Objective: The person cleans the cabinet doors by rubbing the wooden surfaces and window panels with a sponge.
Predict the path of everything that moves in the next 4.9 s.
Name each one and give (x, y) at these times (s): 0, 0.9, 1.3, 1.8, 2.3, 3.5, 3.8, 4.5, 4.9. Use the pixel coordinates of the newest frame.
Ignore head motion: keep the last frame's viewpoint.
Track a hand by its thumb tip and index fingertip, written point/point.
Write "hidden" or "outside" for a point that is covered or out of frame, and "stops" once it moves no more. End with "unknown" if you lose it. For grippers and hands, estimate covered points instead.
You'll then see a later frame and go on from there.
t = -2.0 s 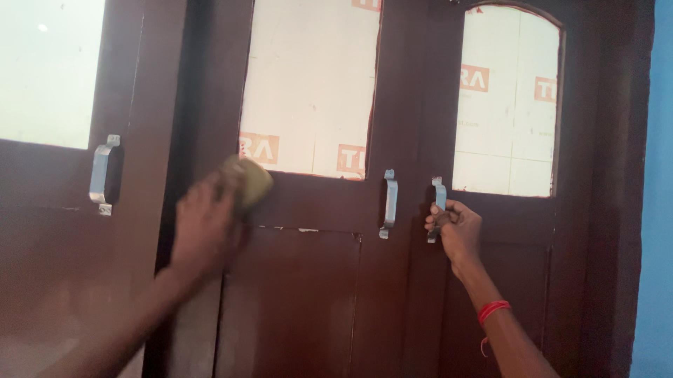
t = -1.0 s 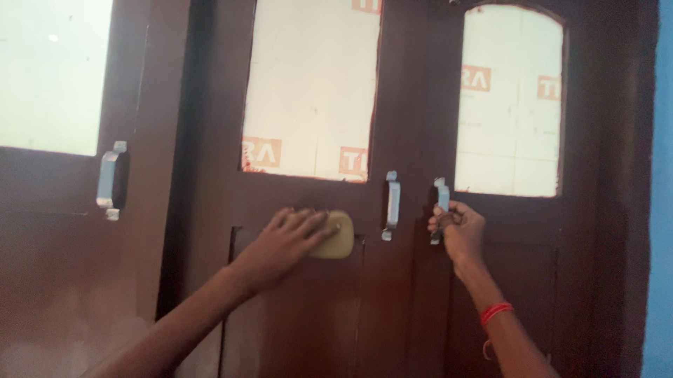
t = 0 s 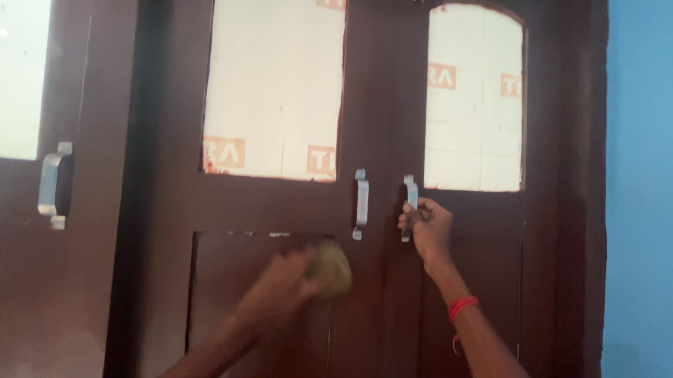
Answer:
olive-green sponge: (327, 272) (279, 184) (275, 138) (285, 128) (303, 160) (273, 162) (311, 202) (344, 205) (354, 207)
left hand: (310, 294)/(320, 260) (272, 216)/(282, 164) (266, 172)/(267, 132) (272, 154)/(285, 118) (279, 173)/(311, 137) (256, 186)/(270, 143) (296, 224)/(298, 189) (352, 222)/(333, 191) (362, 220)/(347, 186)

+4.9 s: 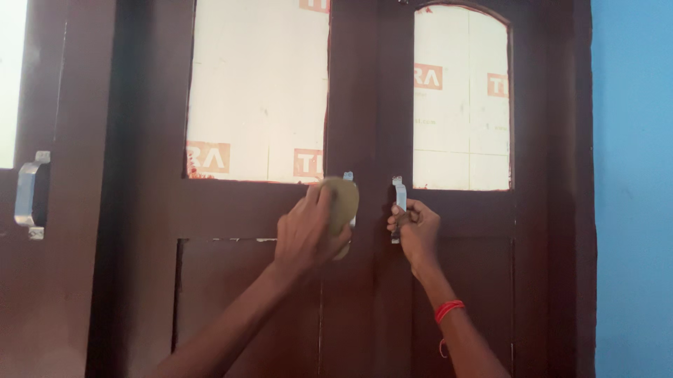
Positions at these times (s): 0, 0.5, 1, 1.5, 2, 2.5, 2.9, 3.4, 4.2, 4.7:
olive-green sponge: (340, 210) (347, 206) (355, 180) (350, 176) (359, 193) (358, 244) (348, 243) (333, 275) (256, 319) (253, 343)
left hand: (348, 223)/(332, 189) (343, 229)/(354, 191) (347, 214)/(364, 176) (344, 207)/(358, 169) (353, 211)/(365, 181) (344, 260)/(371, 236) (332, 260)/(362, 244) (308, 290)/(345, 267) (232, 340)/(264, 295) (230, 346)/(268, 326)

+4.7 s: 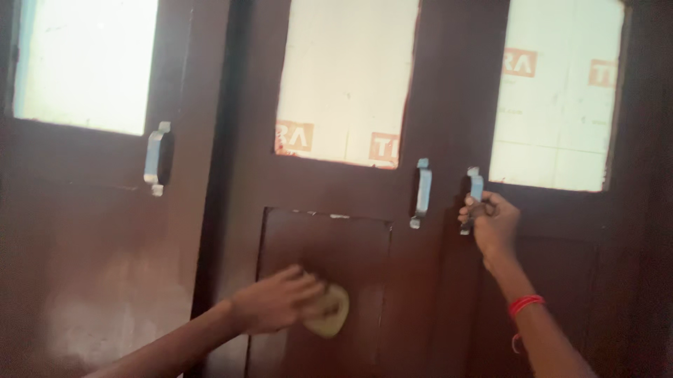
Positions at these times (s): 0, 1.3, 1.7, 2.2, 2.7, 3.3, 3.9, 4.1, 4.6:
olive-green sponge: (324, 309) (383, 262) (315, 213) (277, 215) (267, 267) (252, 269) (257, 245) (252, 320) (290, 280)
left hand: (303, 308)/(338, 296) (367, 292)/(379, 253) (313, 249)/(308, 219) (273, 251)/(270, 218) (245, 271)/(248, 245) (244, 299)/(238, 263) (250, 283)/(247, 243) (246, 346)/(243, 307) (277, 318)/(281, 276)

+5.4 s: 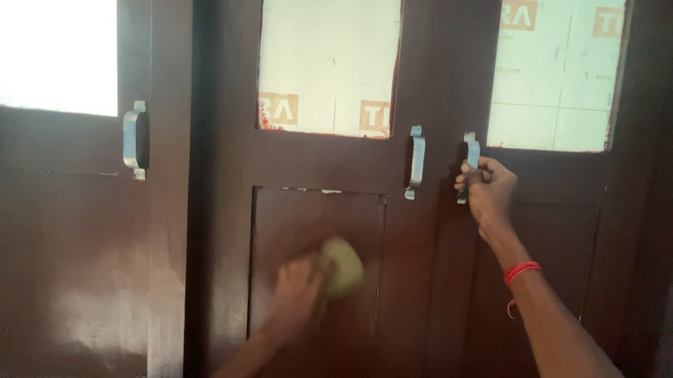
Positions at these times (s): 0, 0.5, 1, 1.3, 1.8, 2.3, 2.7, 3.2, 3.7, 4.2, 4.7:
olive-green sponge: (338, 270) (359, 257) (354, 242) (356, 238) (356, 217) (358, 217) (356, 218) (356, 214) (347, 237) (351, 227) (352, 221)
left hand: (315, 286)/(314, 261) (337, 284)/(353, 248) (333, 268)/(350, 229) (335, 260)/(353, 225) (334, 240)/(353, 206) (338, 243)/(355, 206) (334, 243)/(354, 205) (331, 241)/(353, 203) (326, 245)/(342, 219) (341, 243)/(344, 219) (330, 239)/(348, 208)
right hand: (465, 165)/(463, 165) (469, 167)/(466, 165) (469, 166)/(467, 163) (467, 166)/(464, 164) (468, 167)/(466, 163) (468, 167)/(466, 166) (467, 166)/(465, 166) (465, 167)/(463, 166) (464, 182)/(462, 180) (471, 173)/(469, 175) (469, 167)/(469, 166)

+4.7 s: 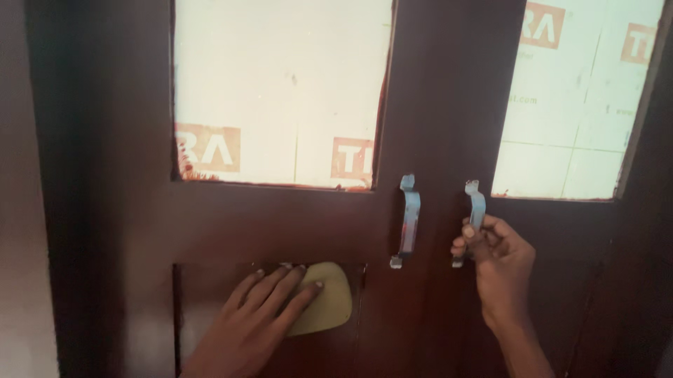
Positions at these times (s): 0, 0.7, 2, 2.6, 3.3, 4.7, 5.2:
olive-green sponge: (318, 300) (285, 291) (227, 180) (256, 122) (291, 118) (348, 93) (520, 205)
left hand: (287, 326)/(311, 284) (276, 338)/(258, 297) (223, 228)/(205, 167) (245, 155)/(228, 93) (268, 161)/(271, 95) (355, 143)/(347, 89) (520, 281)/(510, 201)
right hand: (466, 226)/(464, 221) (465, 228)/(469, 219) (464, 240)/(471, 220) (463, 233)/(471, 216) (461, 240)/(468, 217) (475, 233)/(495, 201) (536, 200)/(557, 168)

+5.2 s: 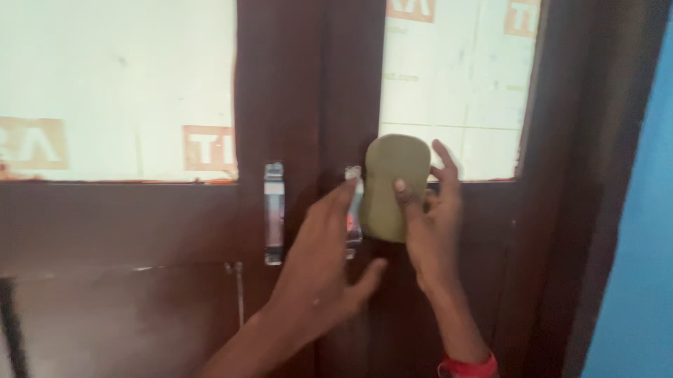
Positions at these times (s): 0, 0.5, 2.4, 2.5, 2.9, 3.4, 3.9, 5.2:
olive-green sponge: (395, 188) (476, 151) outside (450, 19) outside outside outside outside
left hand: (382, 266)/(357, 182) (358, 230)/(352, 207) unknown
right hand: (401, 181)/(434, 147) (460, 172)/(492, 130) (481, 39)/outside (463, 56)/outside (466, 12)/outside outside outside outside

